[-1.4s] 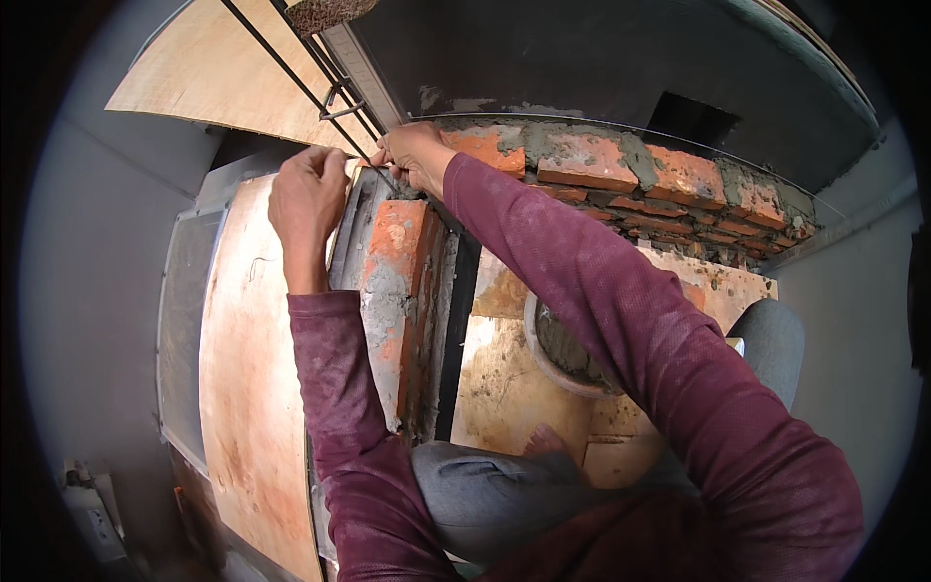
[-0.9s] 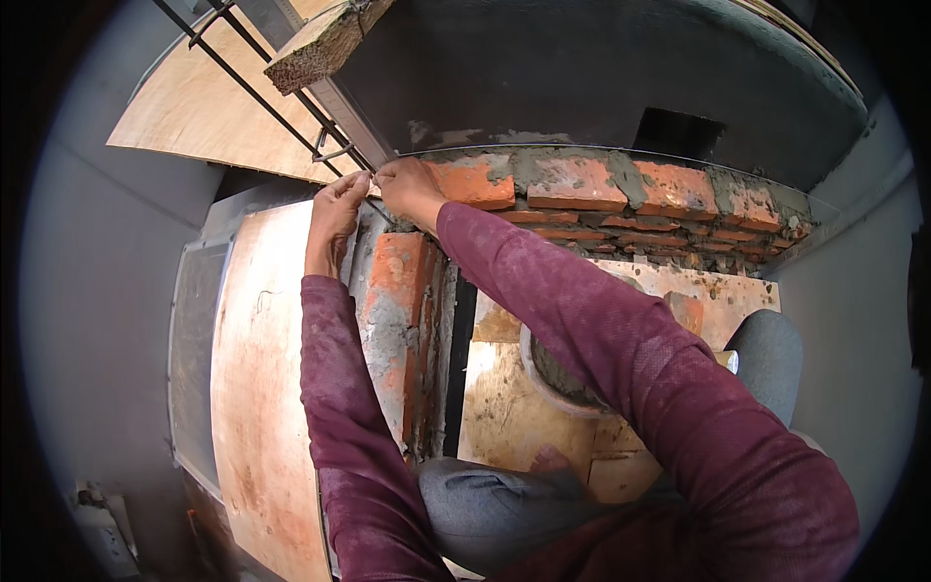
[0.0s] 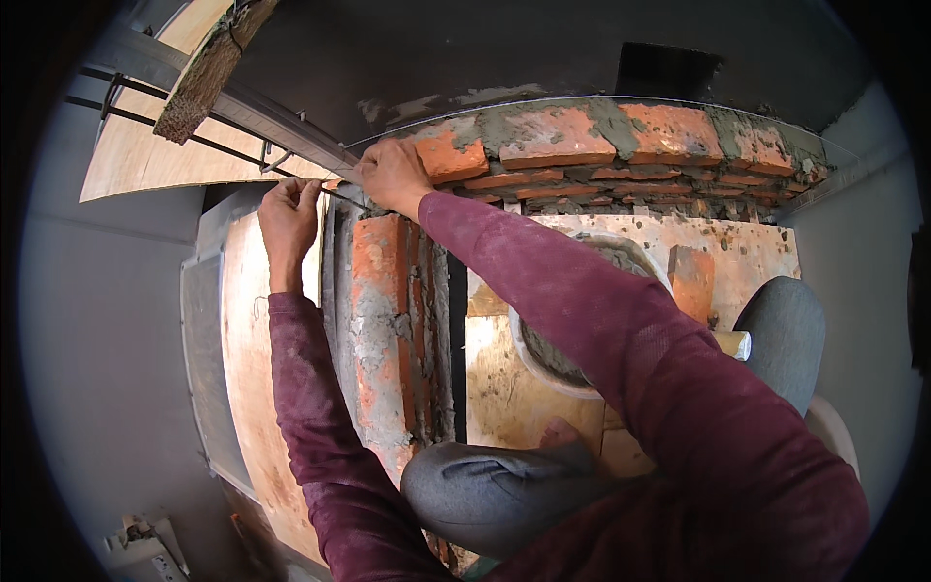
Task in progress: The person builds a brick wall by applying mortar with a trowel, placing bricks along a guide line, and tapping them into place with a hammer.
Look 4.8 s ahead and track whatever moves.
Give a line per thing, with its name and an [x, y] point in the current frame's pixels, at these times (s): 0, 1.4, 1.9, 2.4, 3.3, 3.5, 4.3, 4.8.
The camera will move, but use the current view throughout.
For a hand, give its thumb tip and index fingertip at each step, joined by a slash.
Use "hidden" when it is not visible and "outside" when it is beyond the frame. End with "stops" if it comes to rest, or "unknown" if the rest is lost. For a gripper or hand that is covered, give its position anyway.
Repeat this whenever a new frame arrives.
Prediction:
steel trowel with wooden handle: [723, 345] [723, 345] [660, 331] [683, 328] [641, 354] [638, 353] [825, 207] [828, 179]
white-rimmed mortar bucket: [582, 323] [582, 323] [582, 323] [582, 323] [598, 307] [593, 310] [627, 310] [627, 310]
thin white guide string: [596, 97] [699, 107] stops
left hand: [315, 180]/[308, 196] [325, 160]/[286, 177] [426, 259]/[401, 235] [534, 341]/[502, 254] [530, 333]/[516, 303] [519, 336]/[510, 308] [575, 352]/[545, 298] [597, 351]/[584, 320]
right hand: [360, 164]/[365, 166] [654, 248]/[650, 240] [691, 378]/[686, 334] [707, 362]/[715, 336] [666, 377]/[656, 347] [667, 379]/[656, 348] [827, 216]/[819, 226] [821, 199]/[814, 201]

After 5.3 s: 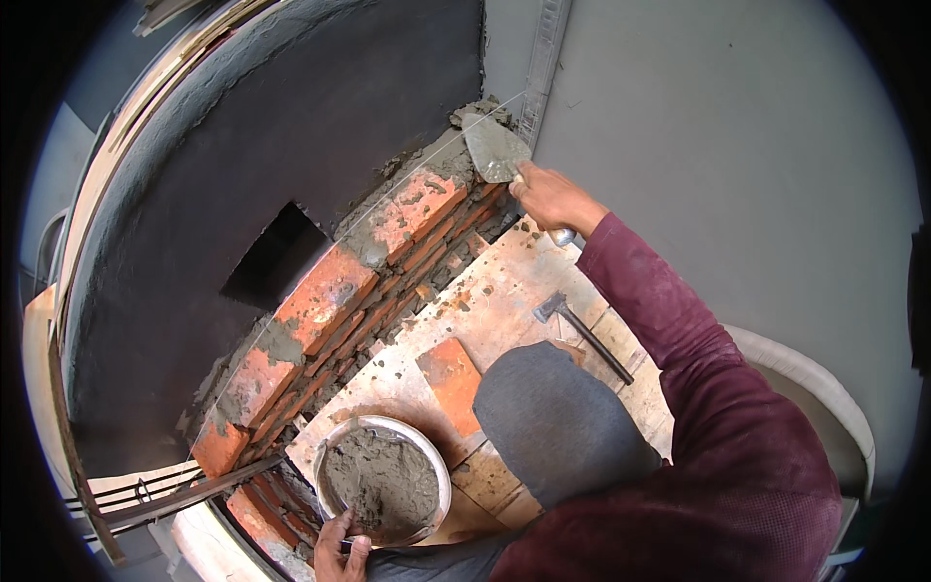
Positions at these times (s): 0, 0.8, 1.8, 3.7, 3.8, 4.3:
steel trowel with wooden handle: [506, 164] [525, 142] [486, 214] [440, 454] [449, 436] [476, 160]
left hand: [365, 537]/[351, 514] [376, 536]/[364, 510] [299, 539]/[300, 524] [330, 513]/[351, 500] [323, 516]/[346, 500] [278, 557]/[299, 526]
right hand: [518, 186]/[527, 178] [524, 171]/[523, 161] [505, 230]/[504, 243] [478, 441]/[462, 433] [488, 428]/[477, 422] [513, 166]/[505, 156]

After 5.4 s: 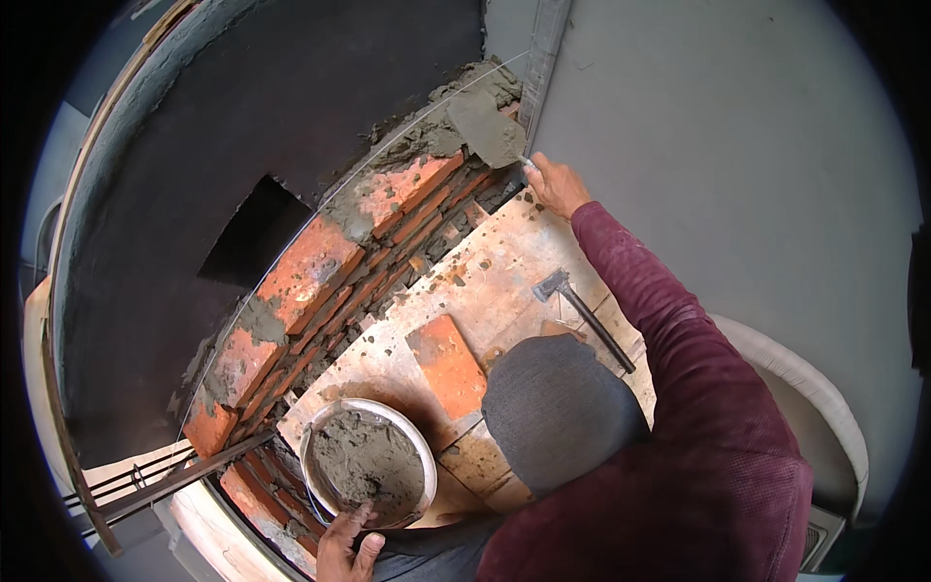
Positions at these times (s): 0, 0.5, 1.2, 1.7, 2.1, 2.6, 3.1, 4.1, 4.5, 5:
steel trowel with wooden handle: [505, 145] [467, 168] [491, 113] [498, 125] [516, 97] [500, 158] [450, 201] [419, 210] [455, 205] [441, 203]
left hand: [386, 537]/[372, 508] [390, 545]/[375, 513] [391, 544]/[369, 512] [382, 552]/[365, 520] [388, 565]/[369, 531] [384, 553]/[370, 521] [377, 548]/[365, 521] outside/[387, 562] outside/[380, 560] [403, 579]/[380, 550]
right hand: [527, 172]/[538, 170] [484, 164]/[492, 186] [519, 125]/[531, 122] [524, 151]/[530, 154] [525, 88]/[523, 101] [508, 183]/[519, 186] [462, 225]/[456, 234] [467, 217]/[488, 195] [477, 205]/[498, 209] [460, 213]/[470, 212]

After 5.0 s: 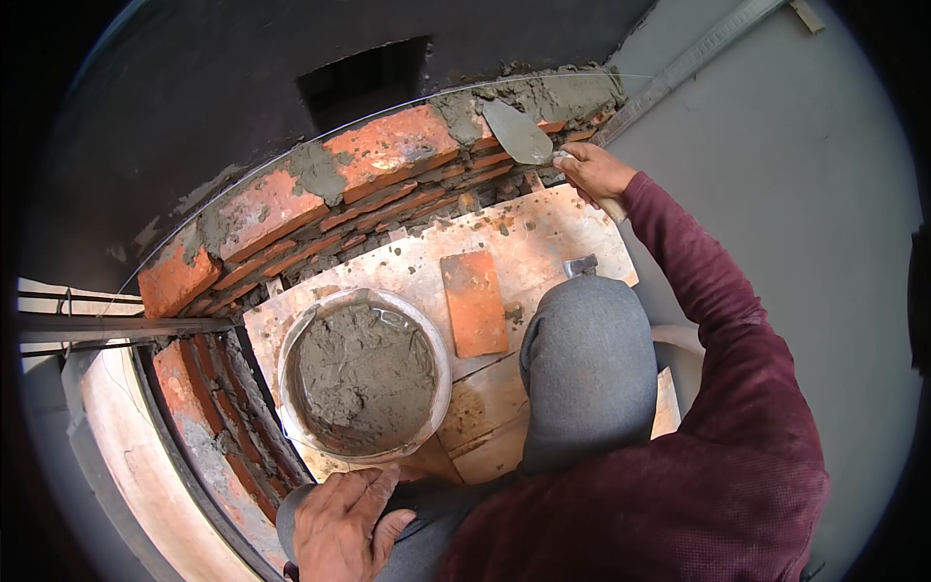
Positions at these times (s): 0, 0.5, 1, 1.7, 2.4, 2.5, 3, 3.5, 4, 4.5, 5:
steel trowel with wooden handle: [538, 150] [522, 153] [272, 363] [283, 331] [379, 366] [377, 369] [414, 380] [429, 376] [554, 128] [565, 142] [548, 118]
left hand: [416, 517]/[391, 474] [418, 521]/[395, 481] [417, 545]/[395, 513] outside/[304, 572] [308, 427]/[304, 405] [310, 425]/[305, 404] [319, 426]/[308, 403] [307, 436]/[297, 410] outside outside [766, 580]/[784, 569]
right hand: [556, 163]/[556, 169] [555, 180]/[553, 161] [321, 364]/[306, 337] [329, 339]/[305, 303] [460, 385]/[440, 357] [451, 391]/[443, 365] [463, 391]/[448, 367] [473, 369]/[461, 356] [604, 156]/[597, 147] [591, 169]/[592, 153] [577, 142]/[582, 135]

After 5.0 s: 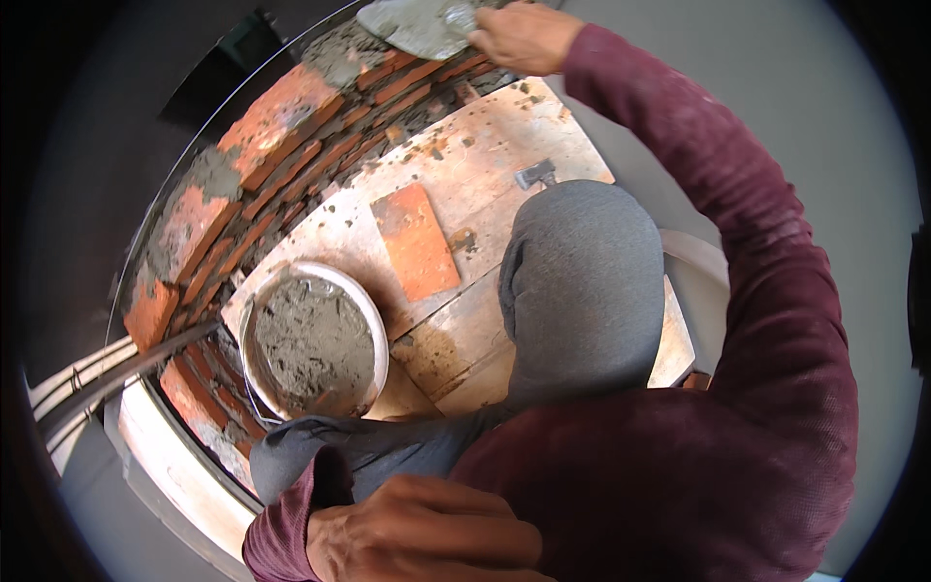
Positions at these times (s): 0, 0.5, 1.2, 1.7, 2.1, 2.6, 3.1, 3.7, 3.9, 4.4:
steel trowel with wooden handle: [441, 25] [473, 15] [463, 27] [399, 91] [337, 193] [279, 311] [327, 346] [522, 26] [523, 37] [468, 52]
left hand: outside outside [459, 487]/[467, 425] [404, 421]/[387, 378] [419, 472]/[416, 447] [427, 486]/[422, 472] [437, 476]/[433, 469] [405, 443]/[398, 417] [400, 435]/[389, 419] [388, 424]/[380, 412]
right hand: [482, 40]/[492, 31] [517, 24]/[520, 14] [489, 38]/[493, 56] [412, 124]/[411, 131] [426, 175]/[425, 150] [348, 262]/[340, 238] [381, 324]/[369, 310] [559, 35]/[557, 63] [562, 48]/[564, 70] [471, 83]/[457, 93]

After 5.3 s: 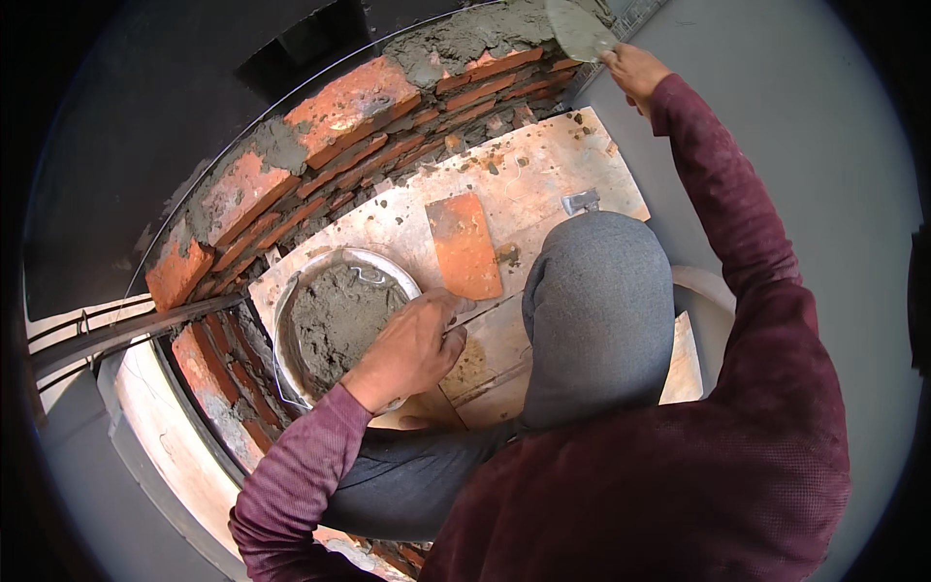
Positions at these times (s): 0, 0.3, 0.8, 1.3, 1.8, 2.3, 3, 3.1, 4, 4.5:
steel trowel with wooden handle: [591, 39] [599, 149] [602, 197] [585, 211] [583, 215] [575, 217] [605, 181] stops
orange clay brick: [464, 247] [456, 242] [501, 207] outside outside outside outside outside outside [557, 4]
thin white guide string: [327, 68] [327, 68] [327, 68] [327, 68] [327, 68] [504, 17] [466, 26] [466, 24] outside [461, 24]
dark-handled hammer: [583, 204] [583, 204] [583, 204] [583, 204] [583, 204] [583, 204] [583, 204] [583, 204] [583, 204] [594, 221]
left hand: [466, 334]/[460, 299] [496, 253]/[423, 228] [508, 260]/[470, 155] outside outside [561, 19]/outside [575, 16]/outside [581, 8]/outside outside [539, 33]/[547, 7]
right hand: [599, 54]/[611, 73] [615, 185]/[610, 196] [597, 252]/[591, 245] [576, 268]/[573, 240] [579, 275]/[577, 246] [574, 277]/[575, 254] [569, 12]/[557, 13] [568, 13]/[557, 15] [582, 33]/[577, 34] [617, 233]/[617, 226]

